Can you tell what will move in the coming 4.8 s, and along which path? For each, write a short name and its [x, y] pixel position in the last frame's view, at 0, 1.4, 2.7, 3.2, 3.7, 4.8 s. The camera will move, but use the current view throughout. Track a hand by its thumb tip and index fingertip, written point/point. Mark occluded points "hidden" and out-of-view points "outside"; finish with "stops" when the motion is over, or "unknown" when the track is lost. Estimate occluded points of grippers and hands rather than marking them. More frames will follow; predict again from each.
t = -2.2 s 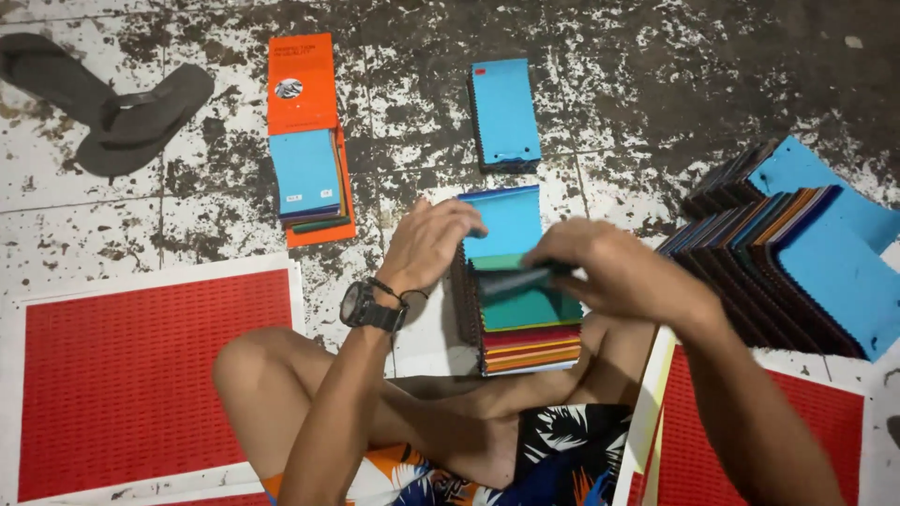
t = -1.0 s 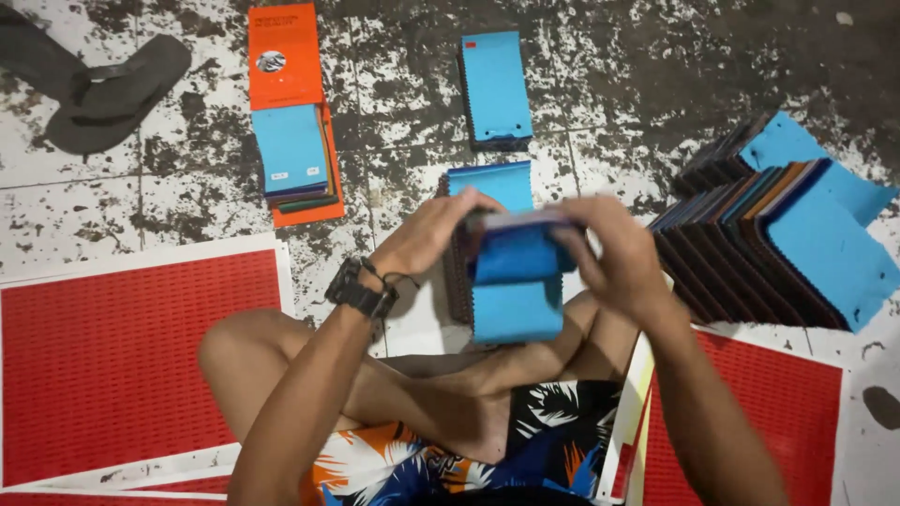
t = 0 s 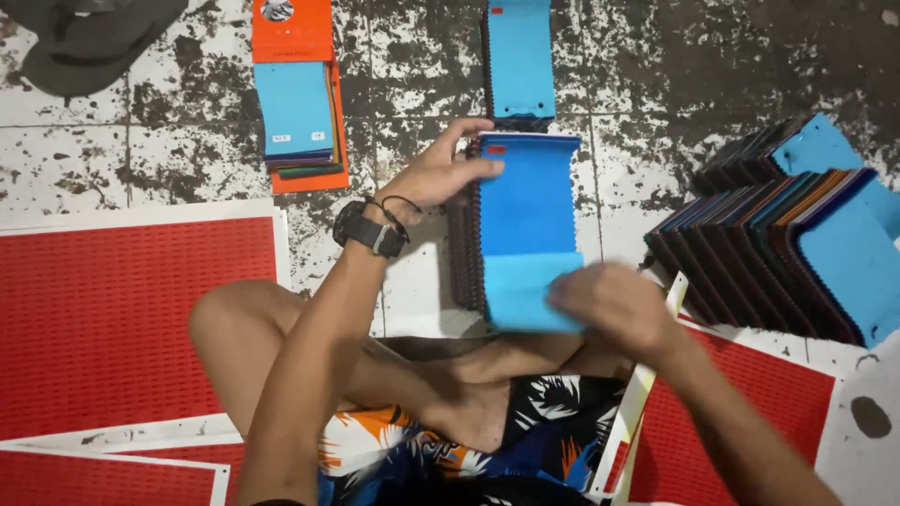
blue fabric swatch booklet with red label: [532, 232] [533, 253] [595, 21] [537, 30] [524, 49] [525, 48]
left hand: [503, 171]/[491, 133] [494, 169]/[507, 152] outside outside outside [449, 22]/[470, 20]
right hand: [573, 313]/[554, 299] [548, 229]/[547, 180] [605, 136]/[597, 127] [554, 84]/[552, 91] [554, 91]/[564, 96] [596, 90]/[575, 83]

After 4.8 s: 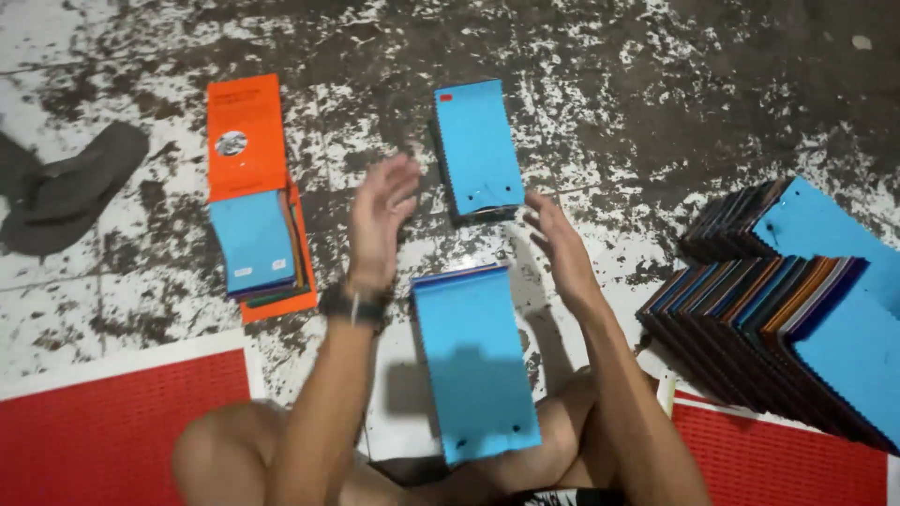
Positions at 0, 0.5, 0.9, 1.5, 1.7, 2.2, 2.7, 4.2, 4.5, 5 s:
red sticker sheet with yellow strip: [780, 467] [780, 467] [780, 467] [780, 467] [727, 496] [672, 485] [653, 475] [675, 491] stops
left hand: [380, 168]/[408, 151] [428, 275]/[440, 267] [447, 320]/[452, 281] [536, 452]/[535, 442] outside outside/[637, 461] outside/[581, 424] [657, 505]/[647, 465] [648, 489]/[636, 449] [649, 459]/[648, 456]
right hand: [543, 209]/[526, 192] [488, 300]/[499, 251] [479, 281]/[490, 237] outside/[710, 482] outside/[679, 477] outside/[662, 492] outside [646, 429]/[655, 428] [655, 450]/[671, 443] [676, 469]/[670, 441]

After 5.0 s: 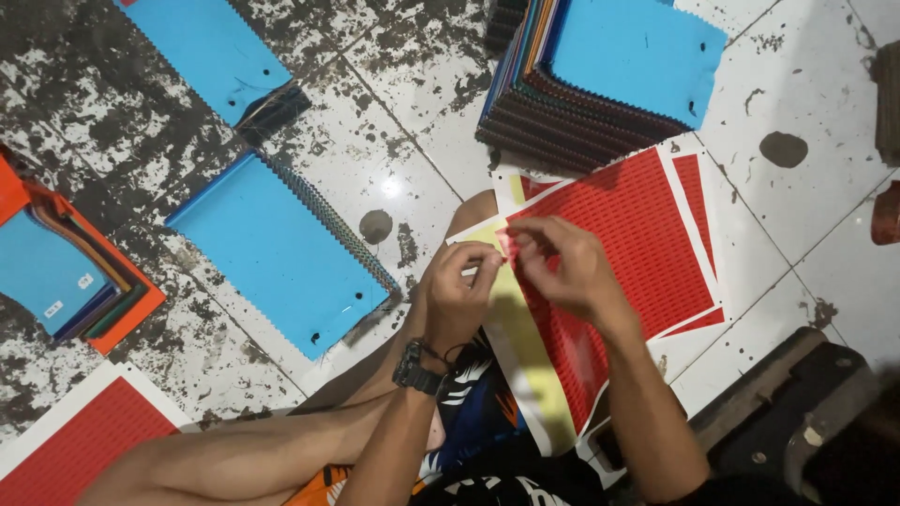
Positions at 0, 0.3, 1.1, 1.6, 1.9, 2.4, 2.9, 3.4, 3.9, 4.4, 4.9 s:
left hand: [494, 256]/[495, 254] [502, 276]/[459, 226] [498, 277]/[476, 220] [495, 277]/[471, 225] [507, 275]/[478, 224] [495, 267]/[466, 228] [495, 264]/[448, 224] [508, 278]/[465, 224] [525, 267]/[475, 222] [513, 267]/[471, 230] [494, 286]/[448, 226]
right hand: [524, 251]/[511, 231] [494, 234]/[510, 227] [518, 279]/[505, 264] [512, 273]/[507, 266] [513, 272]/[507, 268] [522, 257]/[516, 239] [499, 250]/[505, 245] [509, 291]/[506, 233] [502, 248]/[524, 236] [503, 261]/[511, 259] [507, 279]/[504, 274]

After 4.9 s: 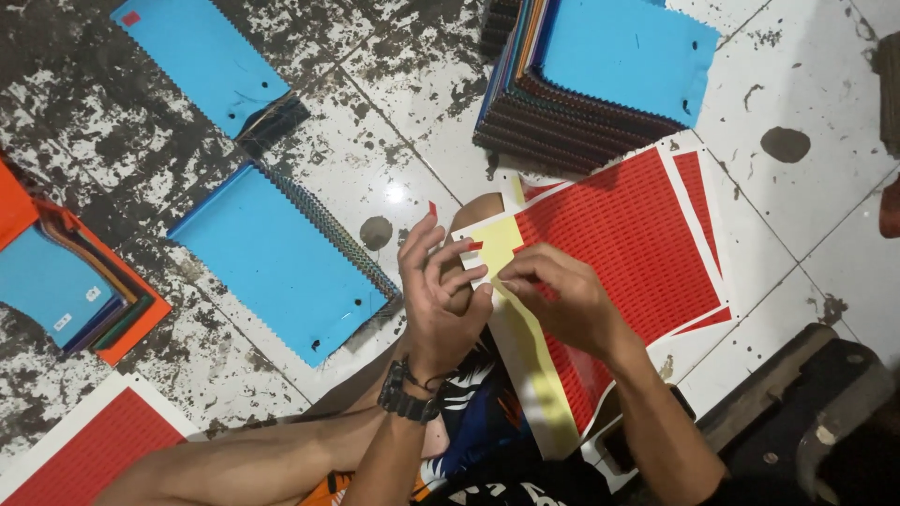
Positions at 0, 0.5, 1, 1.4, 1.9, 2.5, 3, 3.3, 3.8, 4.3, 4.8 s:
red sticker sheet with yellow strip: [605, 274] [605, 274] [605, 274] [597, 276] [601, 277] [583, 316] [578, 330] [598, 306] [602, 290] [598, 283] [598, 280]
small red sticker: [432, 209] [443, 222] [452, 228] [444, 228] [432, 227] [416, 226] [345, 285] hidden hidden hidden hidden
small red sticker: [477, 246] [483, 262] hidden hidden hidden [441, 250] [355, 303] hidden hidden hidden hidden
left hand: [490, 290]/[442, 231] [502, 310]/[456, 249] [496, 323]/[467, 257] [521, 280]/[478, 224] [521, 260]/[467, 215] [455, 295]/[411, 240] [374, 359]/[352, 308] [481, 305]/[473, 269] [481, 270]/[469, 238] [479, 252]/[461, 214] [506, 257]/[464, 195]
right hand: [504, 282]/[500, 277] [504, 307]/[497, 303] [503, 324]/[483, 288] [510, 259]/[524, 245] [507, 265]/[515, 259] [499, 300]/[490, 291] [500, 258]/[500, 244] [547, 261]/[545, 250] [544, 251]/[533, 243] [526, 254]/[525, 245] [515, 257]/[521, 247]

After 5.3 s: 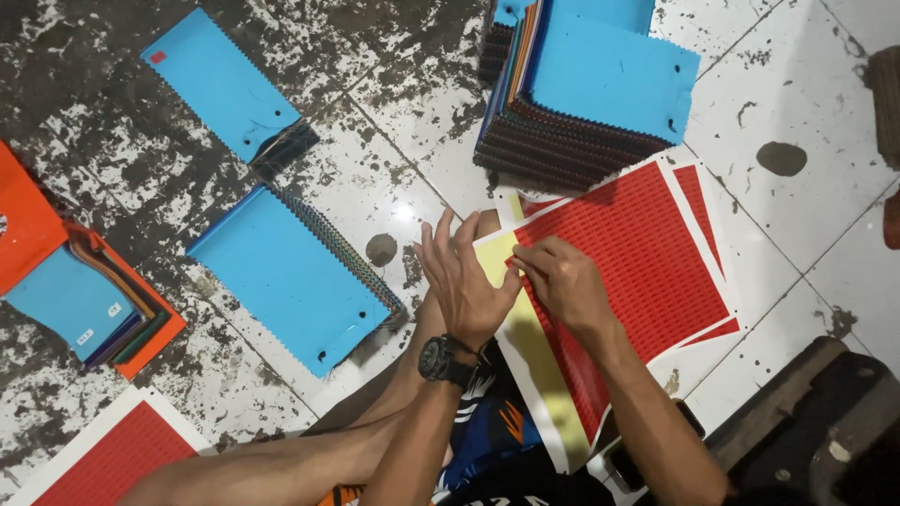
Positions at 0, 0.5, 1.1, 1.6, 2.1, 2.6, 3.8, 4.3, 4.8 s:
small red sticker: hidden hidden hidden [364, 233] [320, 255] [302, 247] hidden hidden hidden
small red sticker: hidden hidden hidden [435, 272] [396, 272] [371, 265] [167, 284] [188, 278] [219, 295]
small red sticker: hidden hidden hidden hidden [430, 293] [404, 288] hidden hidden hidden
small red sticker: hidden hidden hidden hidden hidden [444, 310] hidden hidden [208, 326]
left hand: [510, 270]/[475, 214] [510, 271]/[461, 213] [514, 270]/[463, 213] [458, 307]/[404, 259] [418, 307]/[340, 279] [393, 299]/[317, 265] [158, 303]/[172, 272] [203, 301]/[195, 273] [180, 304]/[221, 291]
right hand: [518, 264]/[514, 255] [517, 266]/[515, 259] [525, 251]/[529, 255] [479, 275]/[468, 294] [437, 301]/[437, 293] [437, 326]/[440, 322] [228, 313]/[225, 307] [242, 306]/[252, 276] [241, 286]/[234, 284]

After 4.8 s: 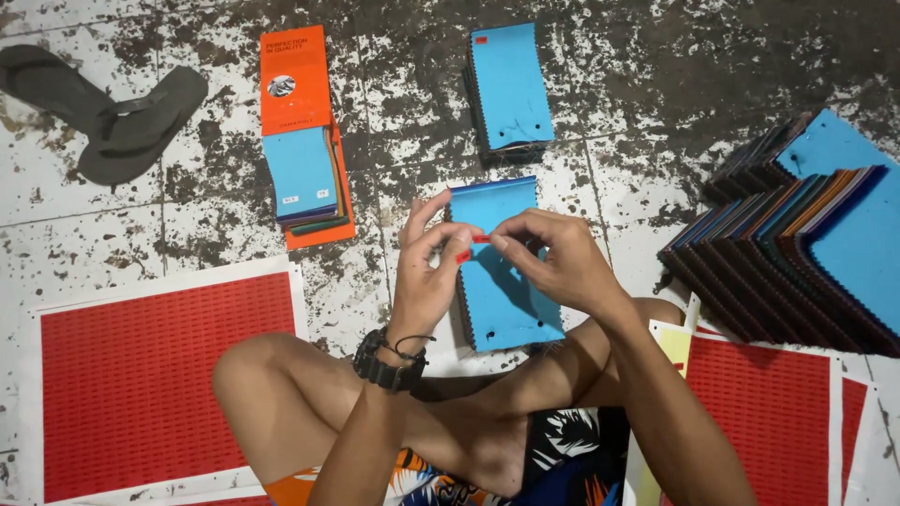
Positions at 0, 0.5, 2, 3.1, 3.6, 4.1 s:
small red sticker: [463, 257] [454, 257] hidden [462, 209] [466, 204] [459, 200]
left hand: [467, 230]/[482, 236] [456, 233]/[470, 236] [449, 234]/[461, 209] [419, 207]/[428, 182] [432, 216]/[432, 193] [427, 226]/[447, 212]
right hand: [496, 242]/[490, 237] [488, 242]/[481, 241] [478, 211]/[476, 203] [477, 220]/[473, 216] [475, 211]/[473, 214] [471, 207]/[467, 207]

